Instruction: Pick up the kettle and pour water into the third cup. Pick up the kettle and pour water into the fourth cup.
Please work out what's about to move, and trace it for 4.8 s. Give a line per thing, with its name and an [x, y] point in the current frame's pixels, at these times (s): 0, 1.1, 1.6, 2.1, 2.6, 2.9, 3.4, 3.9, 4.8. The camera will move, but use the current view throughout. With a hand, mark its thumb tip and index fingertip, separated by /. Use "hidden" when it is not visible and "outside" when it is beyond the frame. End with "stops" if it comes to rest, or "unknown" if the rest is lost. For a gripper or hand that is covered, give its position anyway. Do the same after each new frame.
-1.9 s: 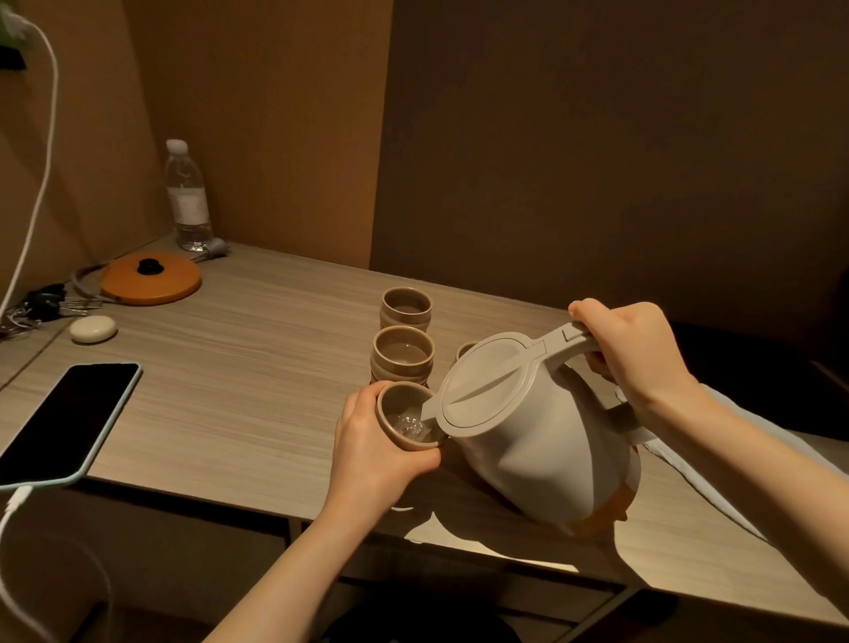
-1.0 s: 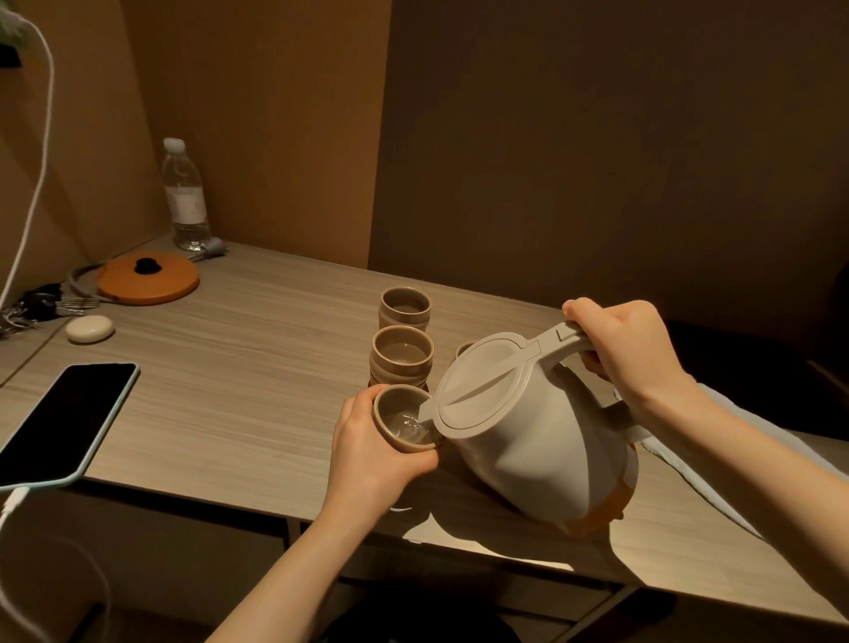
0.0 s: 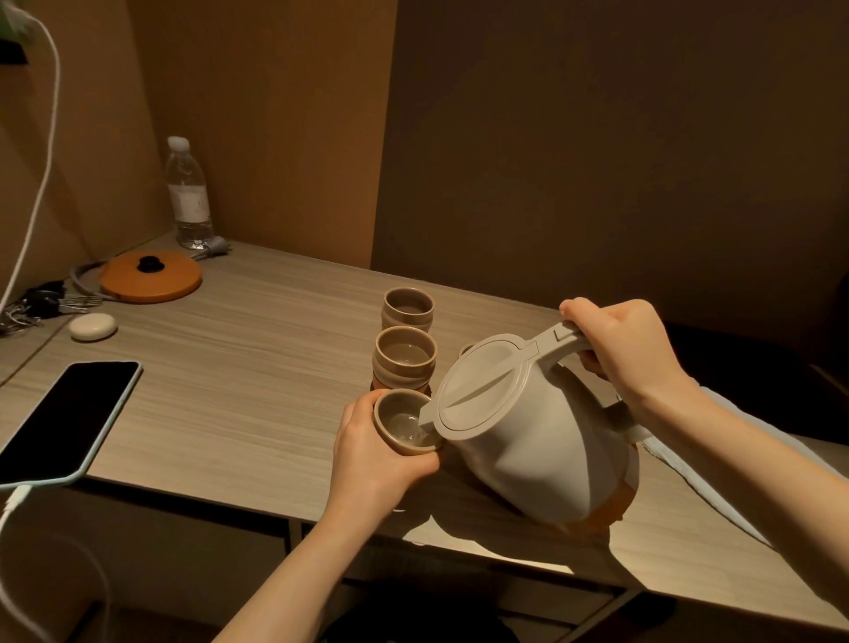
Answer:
white kettle with orange base: [539, 436] [554, 438] [586, 446] [601, 456] [625, 424] [637, 377] [615, 355] [599, 367] [600, 383]
beige ceramic cup: [405, 424] [418, 420] [459, 419] [487, 414] [512, 366] [526, 305] [501, 295] [488, 320] [485, 323]
left hand: [438, 460]/[400, 392] [454, 452]/[411, 386] [494, 447]/[446, 381] [517, 446]/[468, 376] [535, 391]/[487, 328] [549, 314]/[503, 266] [517, 298]/[481, 269] [499, 330]/[466, 305] [433, 324]/[392, 285]
right hand: [563, 305]/[575, 360] [596, 308]/[604, 359] [673, 340]/[686, 391] [714, 369]/[704, 409] [754, 349]/[750, 384] [759, 307]/[758, 338] [723, 293]/[716, 317] [695, 308]/[687, 329] [700, 314]/[700, 343]

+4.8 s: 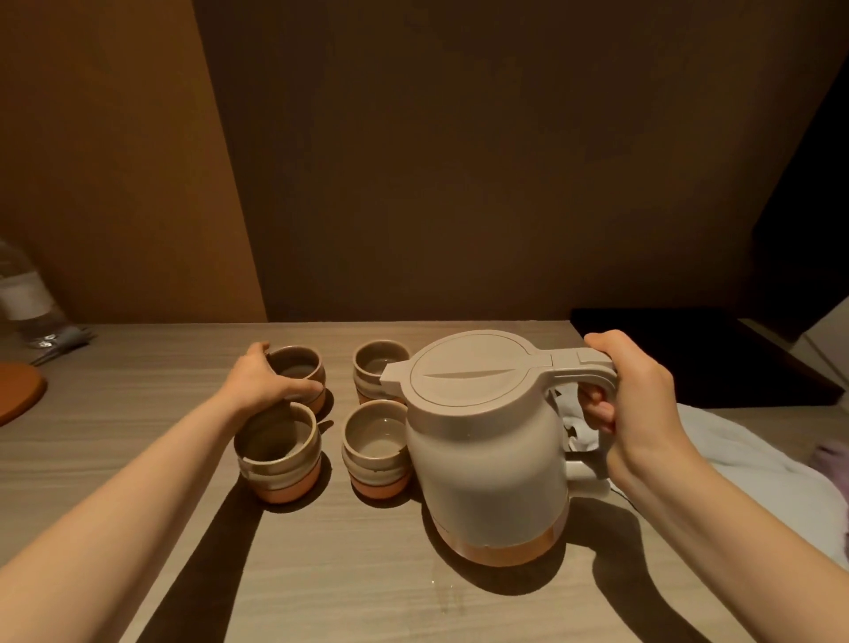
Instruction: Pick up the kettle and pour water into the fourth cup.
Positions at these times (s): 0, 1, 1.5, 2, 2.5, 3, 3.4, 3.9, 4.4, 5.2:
white kettle with orange base: [487, 448] [494, 423] [507, 490] [487, 566] [473, 565] [475, 563] [476, 578] [474, 568] [469, 552] [462, 555]
beige ceramic cup: [297, 378] [289, 294] [266, 380] [267, 559] [285, 519] [301, 509] [302, 536] [298, 550] [293, 552] [294, 562]
left hand: [319, 387]/[270, 347] [322, 303]/[271, 254] [319, 398]/[259, 316] [324, 606]/[264, 498] [337, 575]/[291, 457] [341, 564]/[305, 443] [345, 588]/[302, 467] [346, 603]/[298, 482] [344, 607]/[296, 487] [352, 613]/[300, 496]
right hand: [586, 336]/[584, 380] [630, 268]/[636, 319] [660, 298]/[679, 374] [590, 374]/[602, 464] [561, 381]/[575, 460] [544, 379]/[560, 454] [510, 379]/[536, 474] [483, 372]/[517, 447] [458, 364]/[491, 427] [441, 363]/[481, 430]

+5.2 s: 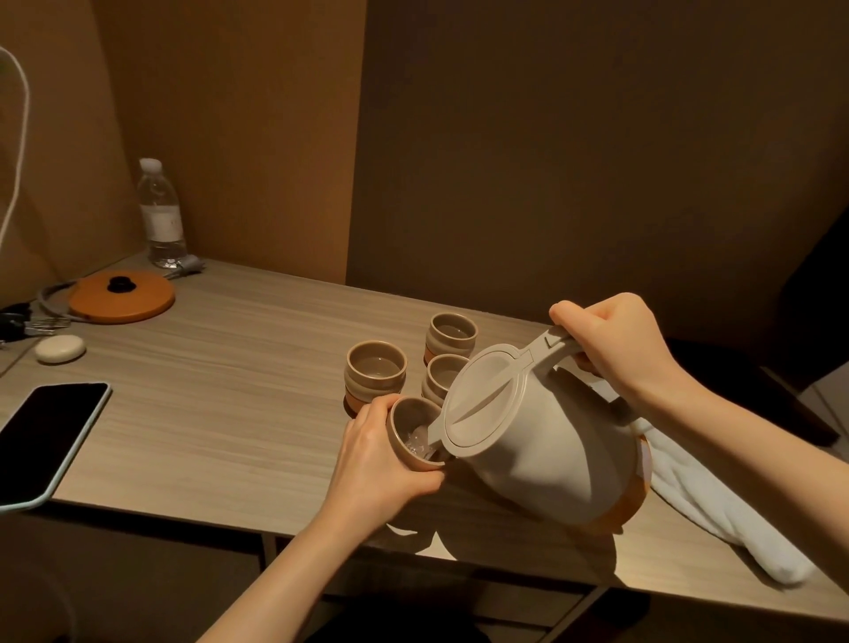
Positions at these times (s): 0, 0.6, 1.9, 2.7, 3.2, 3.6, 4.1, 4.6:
right hand: [554, 309]/[569, 361] [553, 307]/[565, 360] [552, 306]/[565, 359] [553, 302]/[570, 358] [547, 306]/[561, 359] [545, 305]/[566, 361] [539, 304]/[551, 358] [537, 302]/[552, 355]

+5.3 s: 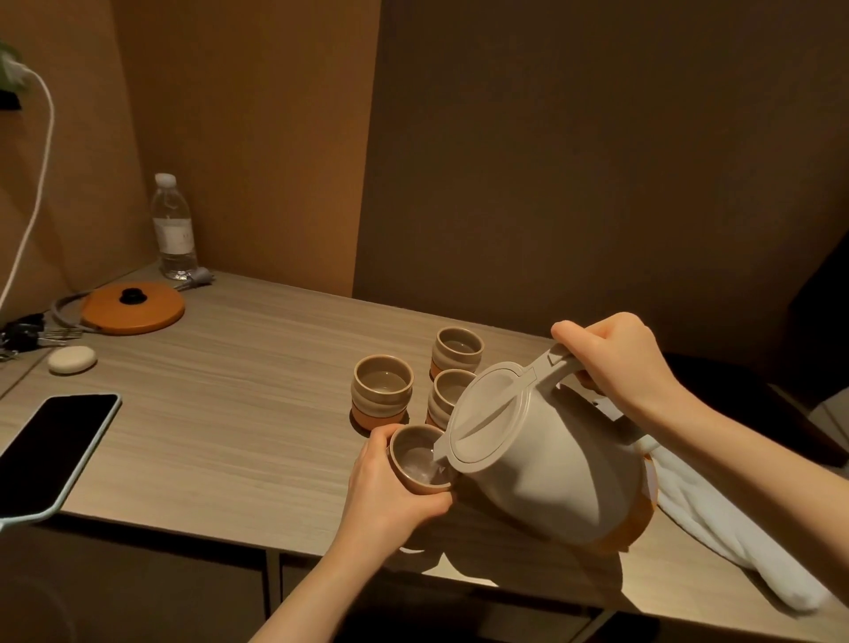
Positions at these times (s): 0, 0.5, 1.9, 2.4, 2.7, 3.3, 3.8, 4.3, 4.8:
white kettle with orange base: [548, 456] [559, 465] [569, 377] [554, 384] [554, 391] [580, 410] [576, 384] [539, 376] [542, 381]
beige ceramic cup: [419, 460] [439, 450] [459, 298] [423, 327] [417, 334] [465, 325] stops
left hand: [459, 499]/[414, 427] [469, 491]/[419, 414] [454, 304]/[416, 272] [422, 338]/[397, 311] [413, 353]/[389, 322] [474, 297]/[460, 288] [542, 314]/[533, 330] [537, 327]/[524, 333] [562, 331]/[532, 333]
right hand: [552, 326]/[562, 377] [607, 345]/[614, 388] [674, 306]/[673, 335] [643, 320]/[645, 345] [644, 327]/[646, 354] [679, 347]/[685, 378] [674, 334]/[670, 356] [621, 337]/[606, 350] [616, 349]/[606, 364]

